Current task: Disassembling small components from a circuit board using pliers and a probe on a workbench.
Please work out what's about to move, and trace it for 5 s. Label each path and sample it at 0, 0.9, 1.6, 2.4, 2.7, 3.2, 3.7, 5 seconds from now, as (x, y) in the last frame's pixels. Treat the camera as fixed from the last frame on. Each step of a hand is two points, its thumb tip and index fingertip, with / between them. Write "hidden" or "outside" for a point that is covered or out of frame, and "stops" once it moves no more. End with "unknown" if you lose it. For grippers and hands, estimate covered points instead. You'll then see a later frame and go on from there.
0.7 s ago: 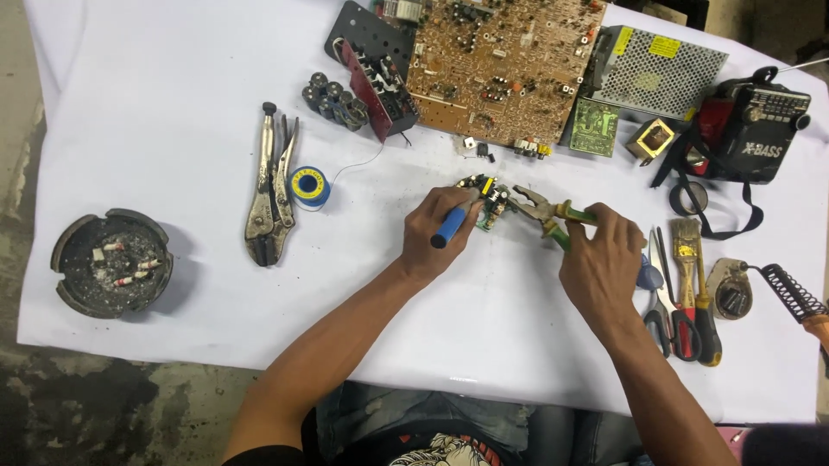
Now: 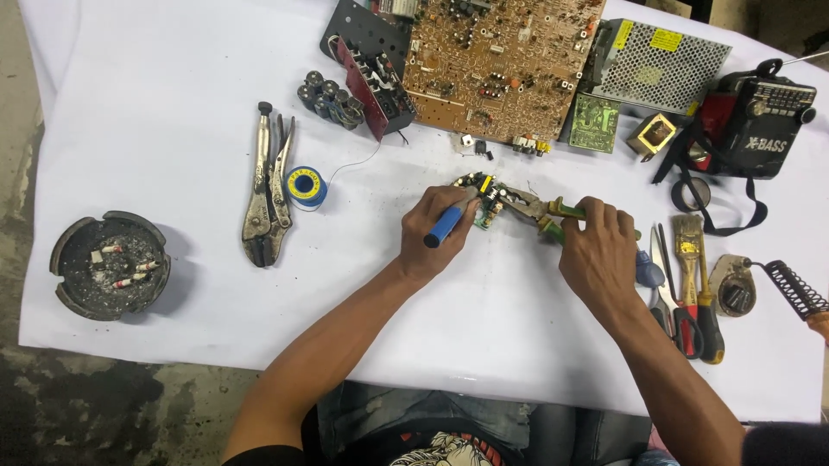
blue and silver desoldering pump: (448, 221) (446, 221) (442, 219) (432, 226) (371, 229) (351, 222) (336, 224) (331, 222)
green-handled pliers: (545, 214) (538, 208) (537, 203) (608, 250) (633, 288) (629, 280) (628, 271) (637, 276)
left hand: (479, 201)/(465, 199) (479, 203)/(465, 201) (475, 201)/(461, 196) (463, 204)/(453, 197) (395, 201)/(385, 198) (361, 205)/(356, 197) (309, 232)/(349, 193) (460, 215)/(457, 178)
right hand: (572, 232)/(567, 229) (567, 224)/(568, 227) (566, 222)/(572, 222) (581, 285)/(573, 270) (617, 321)/(631, 314) (612, 308)/(636, 298) (613, 301)/(633, 292) (483, 224)/(513, 177)

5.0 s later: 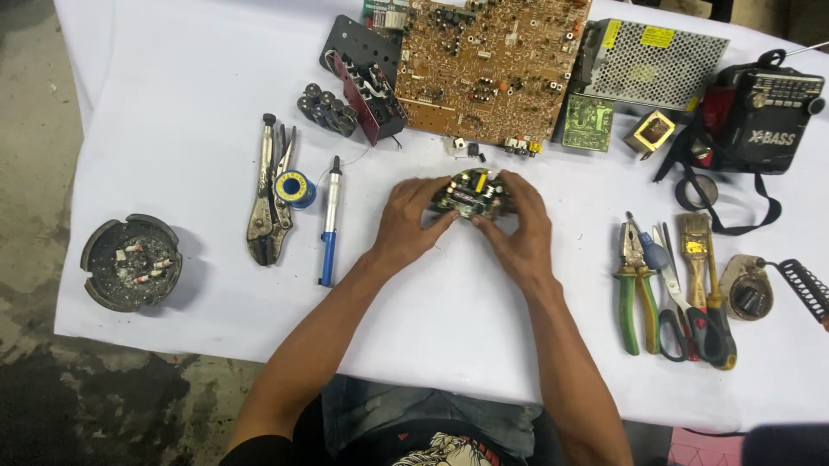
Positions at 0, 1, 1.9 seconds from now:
small green circuit board: (473, 195) (487, 202) (499, 217)
left hand: (454, 213)/(450, 178) (456, 198)/(461, 200) (485, 225)/(475, 193)
right hand: (476, 222)/(502, 174) (523, 207)/(527, 188) (517, 192)/(528, 165)

